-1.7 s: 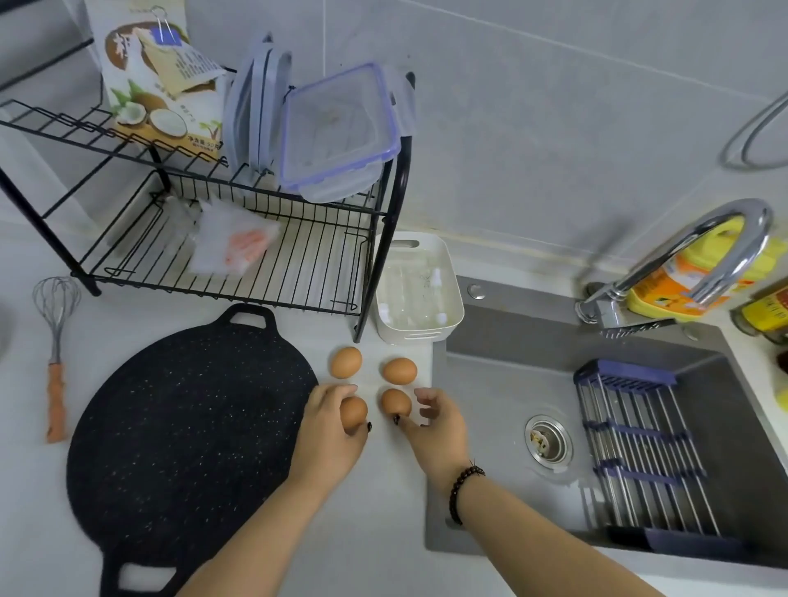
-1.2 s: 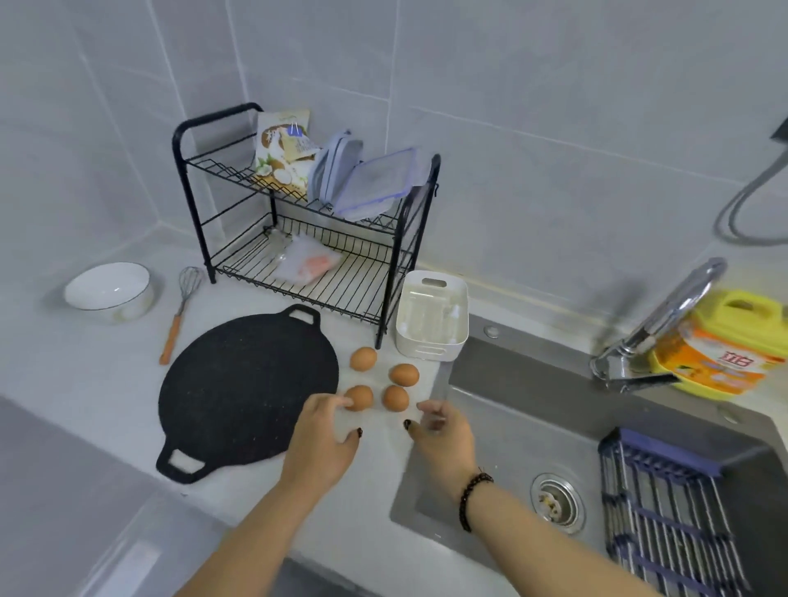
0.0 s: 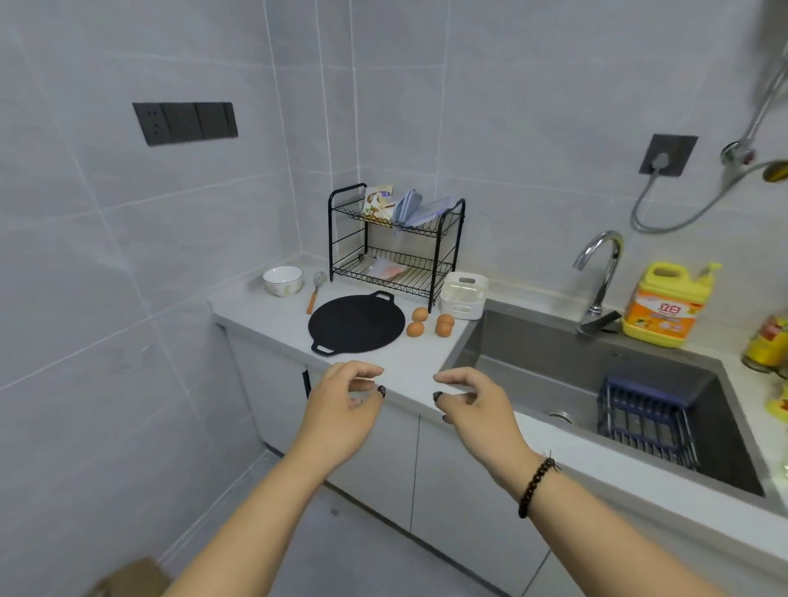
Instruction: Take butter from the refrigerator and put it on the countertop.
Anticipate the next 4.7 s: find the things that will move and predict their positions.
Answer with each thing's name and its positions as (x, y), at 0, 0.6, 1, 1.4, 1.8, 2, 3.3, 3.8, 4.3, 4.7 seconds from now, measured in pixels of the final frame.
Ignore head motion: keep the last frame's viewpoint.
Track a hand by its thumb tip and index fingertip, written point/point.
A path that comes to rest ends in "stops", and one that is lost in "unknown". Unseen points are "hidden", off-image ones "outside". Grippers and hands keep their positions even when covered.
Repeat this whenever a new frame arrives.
left hand: (376, 388)/(384, 370) outside unknown
right hand: (439, 394)/(433, 378) outside/(489, 586) unknown

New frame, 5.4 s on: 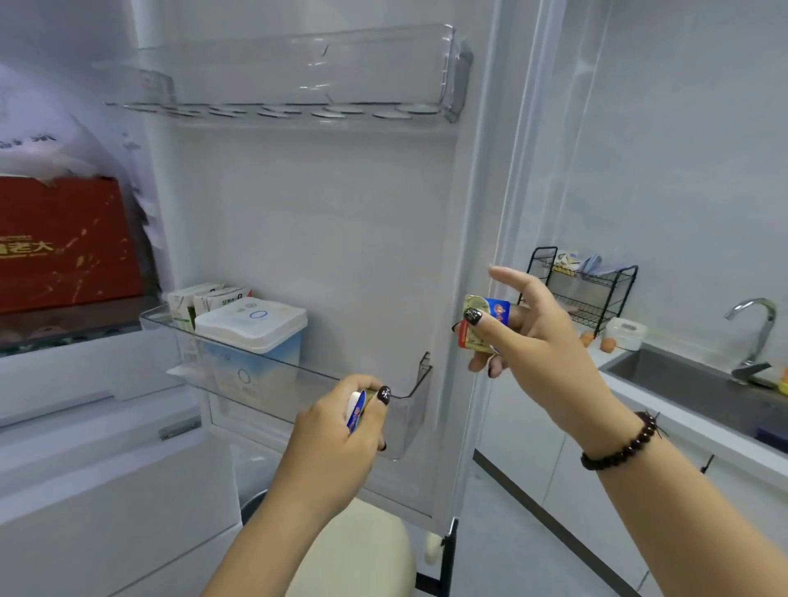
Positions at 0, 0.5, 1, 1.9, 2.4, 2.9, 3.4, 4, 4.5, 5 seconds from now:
small butter pack with blue and gold lid: (357, 410) (251, 462) outside outside outside outside (96, 381) (459, 376) (578, 370) (574, 324)
small butter pack with blue and gold lid: (485, 322) (474, 382) (402, 467) (127, 462) (15, 415) (84, 413) (225, 394) (525, 392) (647, 398) (627, 344)
refrigerator door: (332, 246) (320, 255) (216, 289) outside outside outside (38, 274) hidden hidden hidden
left hand: (381, 394)/(390, 395) (288, 436)/(309, 423) (300, 528)/(325, 517) outside outside outside (122, 367)/(134, 355) (452, 354)/(476, 364) (571, 353)/(593, 367) (575, 315)/(583, 320)
right hand: (473, 318)/(485, 272) (458, 381)/(478, 315) (374, 492)/(350, 403) (129, 470)/(103, 466) (21, 424)/outside (84, 419)/(54, 406) (224, 402)/(205, 385) (532, 398)/(519, 370) (630, 397)/(634, 383) (613, 341)/(620, 331)

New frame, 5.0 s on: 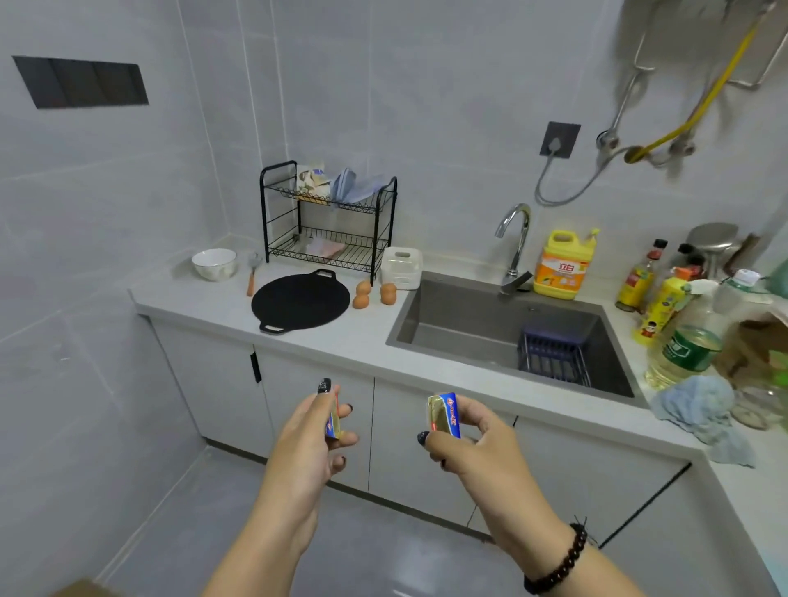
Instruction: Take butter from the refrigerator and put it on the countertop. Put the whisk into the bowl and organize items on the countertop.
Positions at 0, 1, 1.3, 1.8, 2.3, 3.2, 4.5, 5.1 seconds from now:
small butter pack with blue and gold lid: (332, 416) (351, 278) (361, 299) (360, 330) (358, 324) hidden hidden (361, 325)
small butter pack with blue and gold lid: (443, 417) (401, 278) (394, 292) (380, 322) (379, 317) hidden hidden (377, 318)
whisk with wooden handle: (252, 275) (252, 275) (252, 275) (252, 275) (252, 275) (252, 275) (219, 254) (203, 254)
left hand: (329, 388)/(348, 391) (358, 262)/(353, 260) (374, 285)/(365, 278) (363, 315)/(360, 306) (348, 299)/(351, 292) (254, 259)/(257, 258) (199, 260)/(203, 266) (204, 259)/(208, 258)
right hand: (420, 440)/(427, 404) (393, 284)/(397, 273) (386, 298)/(390, 287) (376, 321)/(378, 317) (370, 314)/(380, 309) (288, 257)/(285, 252) (223, 267)/(217, 263) (200, 261)/(215, 265)

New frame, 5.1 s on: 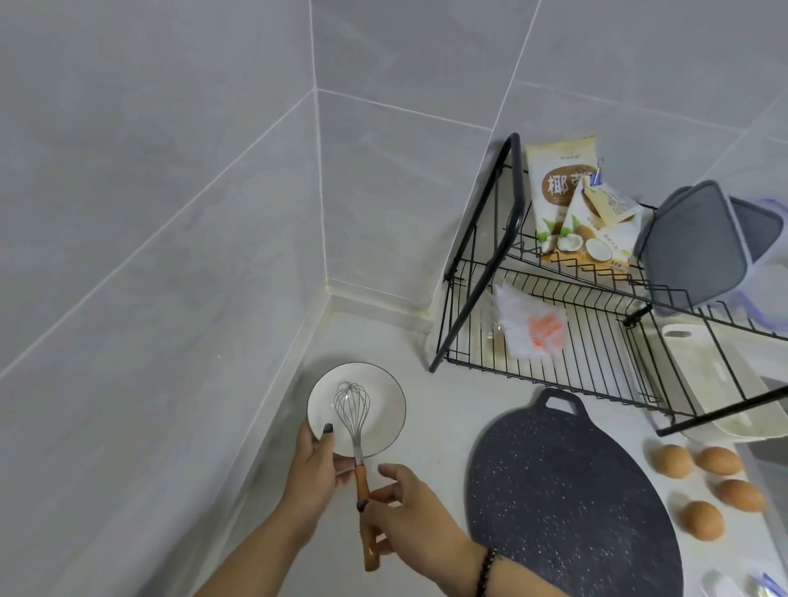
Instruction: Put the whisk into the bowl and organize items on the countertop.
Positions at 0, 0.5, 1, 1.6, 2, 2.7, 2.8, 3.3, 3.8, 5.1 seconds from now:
whisk with wooden handle: (361, 470) (356, 395) (381, 388) stops
white bowl with dark rim: (357, 410) (366, 353) stops
black speckled griddle pan: (573, 511) (573, 511) (573, 511) (567, 533) (565, 533) (474, 505) (466, 504) (452, 501) (443, 487) (443, 487)
left hand: (330, 427)/(332, 411) (333, 358)/(344, 355) (382, 368)/(354, 339) (486, 497)/(483, 500) (473, 497)/(473, 504) (390, 459)/(381, 448) (380, 458)/(370, 447) (368, 464)/(355, 448) (435, 481)/(413, 443) (727, 541)/(725, 511)
right hand: (362, 503)/(376, 466) (442, 527)/(449, 512) (544, 542)/(540, 527) (665, 541)/(678, 526) (668, 541)/(685, 546) (574, 515)/(568, 512) (563, 513)/(560, 508) (544, 510)/(539, 497) (580, 518)/(588, 498) (782, 538)/outside

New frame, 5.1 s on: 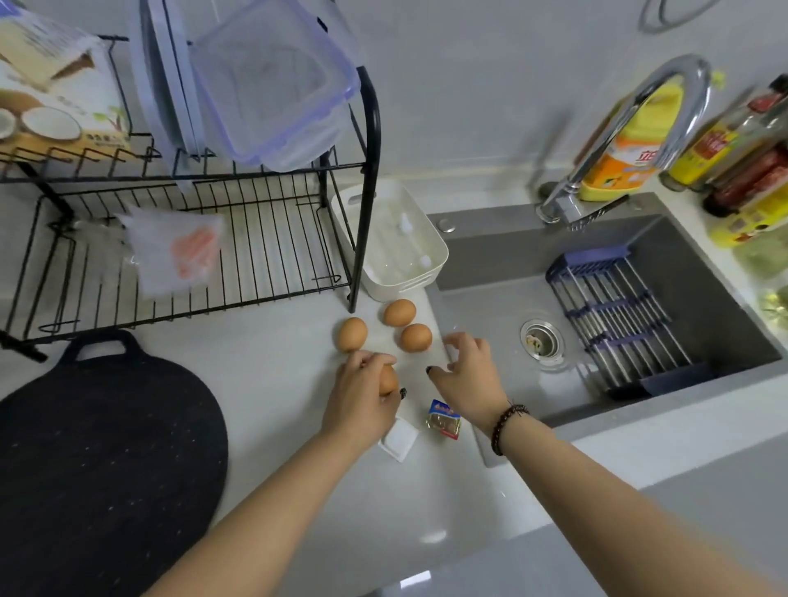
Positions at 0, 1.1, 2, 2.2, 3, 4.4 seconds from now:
brown egg: (385, 379) outside (206, 361) (236, 348) (240, 348) (224, 348)
brown egg: (416, 337) (149, 411) (272, 345) (285, 335) (280, 335) (280, 327)
brown egg: (352, 334) (352, 334) (352, 334) (352, 334) (352, 334) (300, 367)
brown egg: (399, 313) (399, 313) (399, 313) (399, 313) (399, 313) (371, 335)
left hand: (395, 390)/(395, 362) (17, 508)/outside (231, 370)/(212, 331) (255, 361)/(242, 321) (248, 363)/(245, 319) (313, 378)/(310, 341)
right hand: (431, 366)/(443, 338) (129, 433)/(139, 397) (247, 345)/(275, 339) (263, 335)/(286, 326) (262, 337)/(286, 317) (354, 344)/(370, 317)

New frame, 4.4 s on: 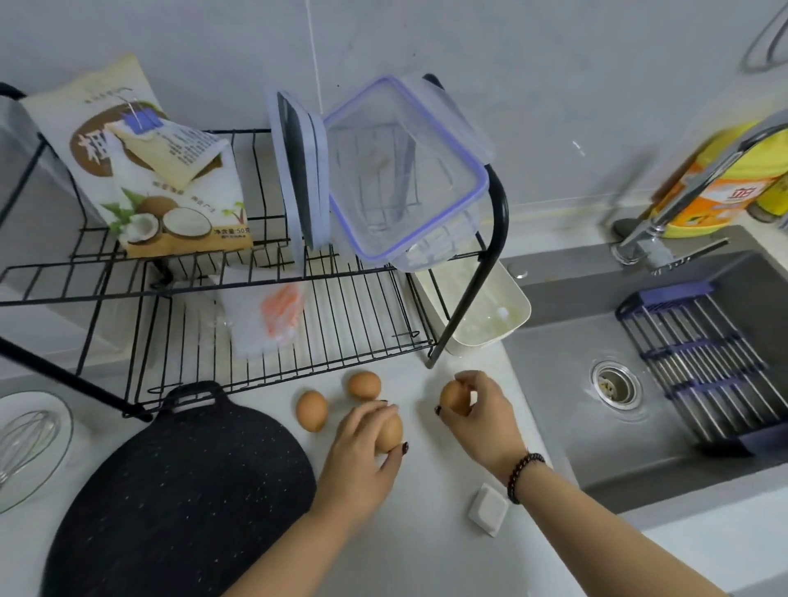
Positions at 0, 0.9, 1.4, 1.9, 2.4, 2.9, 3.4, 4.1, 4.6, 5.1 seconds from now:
brown egg: (388, 432) (330, 458) (334, 457) stops
brown egg: (456, 398) (374, 429) stops
small butter pack with blue and gold lid: (489, 510) (489, 510) (491, 509) (493, 509) (489, 498) (403, 497) (287, 535) (305, 534) (369, 505) (384, 496)
small butter pack with blue and gold lid: (536, 488) (536, 488) (536, 488) (536, 488) (539, 496) (468, 498) (347, 505) (336, 522) stops
left hand: (403, 445)/(397, 405) (347, 473)/(335, 436) (376, 474)/(363, 435) (498, 520)/(488, 476) (493, 515)/(487, 483) (406, 516)/(402, 491) (281, 549)/(282, 522) (298, 546)/(315, 520) (331, 538)/(342, 518) (302, 528)/(312, 504)
right hand: (440, 408)/(454, 378) (365, 445)/(371, 414) (426, 460)/(435, 424) (534, 487)/(542, 458) (536, 504)/(538, 484) (471, 501)/(479, 496) (356, 509)/(361, 507) (314, 570)/(324, 497) (366, 529)/(362, 491) (381, 510)/(368, 476)

